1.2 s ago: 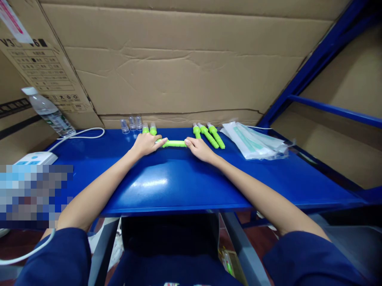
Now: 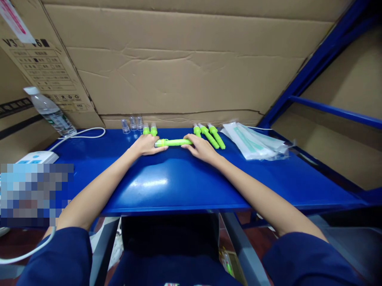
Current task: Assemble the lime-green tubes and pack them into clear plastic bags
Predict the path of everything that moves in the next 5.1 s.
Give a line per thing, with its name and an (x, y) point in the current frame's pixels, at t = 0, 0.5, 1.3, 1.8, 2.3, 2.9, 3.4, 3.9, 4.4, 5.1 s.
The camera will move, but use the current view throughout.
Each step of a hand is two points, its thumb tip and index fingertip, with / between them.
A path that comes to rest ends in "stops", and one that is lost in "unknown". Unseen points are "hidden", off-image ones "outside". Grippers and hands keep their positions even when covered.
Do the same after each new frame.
lime-green tube with clear cap: (172, 143) (172, 144) (172, 143) (171, 143) (171, 144) (170, 141) (168, 141) (167, 149) (168, 151) (167, 140)
left hand: (167, 148)/(156, 144) (168, 147)/(157, 146) (165, 147)/(156, 140) (163, 146)/(156, 139) (164, 146)/(157, 141) (164, 144)/(157, 137) (161, 140)/(160, 128) (163, 145)/(166, 136) (162, 146)/(168, 137) (170, 152)/(170, 150)
right hand: (182, 145)/(183, 142) (184, 146)/(184, 144) (181, 150)/(181, 144) (181, 149)/(181, 144) (181, 148)/(181, 144) (181, 147)/(180, 141) (180, 152)/(175, 141) (170, 168)/(166, 160) (169, 169)/(164, 159) (175, 157)/(172, 153)

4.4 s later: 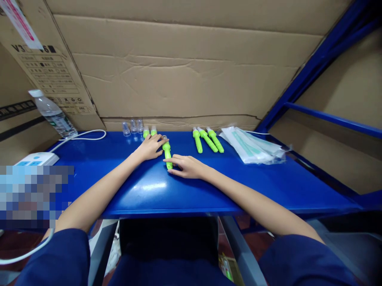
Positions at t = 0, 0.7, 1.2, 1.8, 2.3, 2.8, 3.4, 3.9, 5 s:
lime-green tube with clear cap: (168, 154) (167, 143) (163, 140) stops
left hand: (162, 149)/(168, 140) (170, 155)/(170, 153) (168, 156)/(166, 150) (157, 139)/(157, 132) (130, 133)/(124, 118) (129, 135)/(124, 120) (130, 134)/(125, 122) (134, 134)/(127, 127) (138, 134)/(130, 129)
right hand: (168, 171)/(163, 162) (174, 160)/(172, 156) (175, 159)/(172, 158) (194, 142)/(192, 140) (196, 144)/(197, 139) (192, 148)/(193, 144) (189, 144)/(193, 140) (191, 144)/(191, 133) (192, 148)/(188, 137)

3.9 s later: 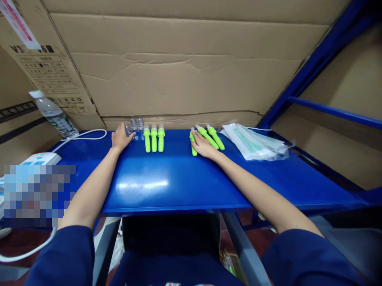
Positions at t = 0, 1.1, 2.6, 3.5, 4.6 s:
lime-green tube: (193, 142) (194, 142) (190, 137) (185, 140) (178, 141)
clear plastic cap: (128, 129) (132, 129) (157, 126) (156, 131) (166, 142)
left hand: (135, 133)/(128, 126) (138, 133)/(130, 128) (155, 120)/(157, 121) (163, 131)/(159, 127) (174, 147)/(172, 137)
right hand: (192, 142)/(192, 130) (193, 145)/(189, 134) (191, 141)/(183, 130) (188, 143)/(178, 133) (179, 144)/(177, 139)

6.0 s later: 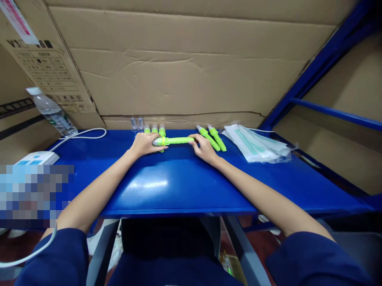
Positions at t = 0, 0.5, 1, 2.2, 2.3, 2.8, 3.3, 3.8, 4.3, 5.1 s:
lime-green tube: (175, 141) (179, 144) (177, 139) (176, 140) (176, 141) (176, 141) (176, 141) (176, 144) (181, 146) (170, 135)
clear plastic cap: (158, 142) (162, 144) (159, 140) (159, 143) (159, 142) (160, 141) (159, 143) (159, 144) (164, 146) (152, 136)
left hand: (167, 147)/(158, 139) (170, 149)/(162, 141) (166, 139)/(158, 139) (166, 146)/(158, 141) (166, 145)/(158, 141) (166, 142)/(157, 140) (167, 148)/(160, 136) (168, 150)/(161, 140) (173, 151)/(164, 142) (162, 137)/(154, 134)
right hand: (189, 140)/(187, 140) (193, 134)/(196, 150) (188, 140)/(190, 136) (189, 141)/(188, 139) (189, 141)/(188, 139) (186, 144)/(186, 137) (189, 142)/(188, 138) (187, 148)/(187, 142) (190, 149)/(191, 145) (194, 143)/(192, 139)

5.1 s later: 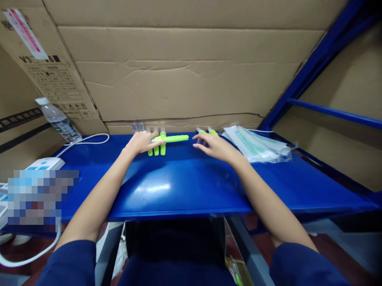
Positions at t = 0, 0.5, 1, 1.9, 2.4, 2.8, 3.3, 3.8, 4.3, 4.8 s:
lime-green tube: (171, 139) (172, 151) (174, 163) (180, 135) (177, 144) (178, 144) (178, 142) (176, 146) stops
clear plastic cap: (153, 141) (155, 153) (158, 175) (163, 141) (160, 145) stops
left hand: (163, 141)/(156, 138) (166, 154)/(156, 152) (167, 171)/(160, 181) (173, 142)/(165, 138) (168, 151)/(161, 142) (169, 152)/(162, 142) (168, 147)/(162, 138) (169, 152)/(162, 142) (170, 153)/(164, 146) (169, 152)/(164, 146)
right hand: (195, 146)/(192, 142) (217, 174)/(214, 169) (219, 179)/(216, 176) (192, 137)/(194, 130) (189, 144)/(189, 142) (191, 145)/(190, 144) (187, 147)/(187, 140) (186, 148)/(186, 147) (187, 146)/(189, 150) (187, 146)/(189, 150)

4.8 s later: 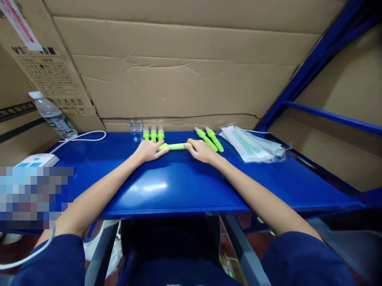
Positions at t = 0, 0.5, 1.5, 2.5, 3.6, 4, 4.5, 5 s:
lime-green tube: (175, 147) (176, 141) (175, 146) (177, 147) (173, 144) (174, 144) (184, 131) (182, 139)
clear plastic cap: (158, 142) (159, 141) (158, 146) (161, 148) hidden hidden (168, 128) (171, 135)
left hand: (167, 150)/(162, 144) (167, 147)/(160, 136) (167, 149)/(160, 141) (168, 151)/(162, 143) (167, 146)/(159, 138) (165, 143)/(158, 141) (152, 132)/(147, 127) (140, 135)/(138, 132)
right hand: (185, 145)/(186, 149) (187, 142)/(187, 143) (179, 154)/(182, 147) (181, 147)/(186, 152) (182, 142)/(184, 147) (182, 139)/(185, 151) (193, 131)/(194, 136) (183, 144)/(181, 139)

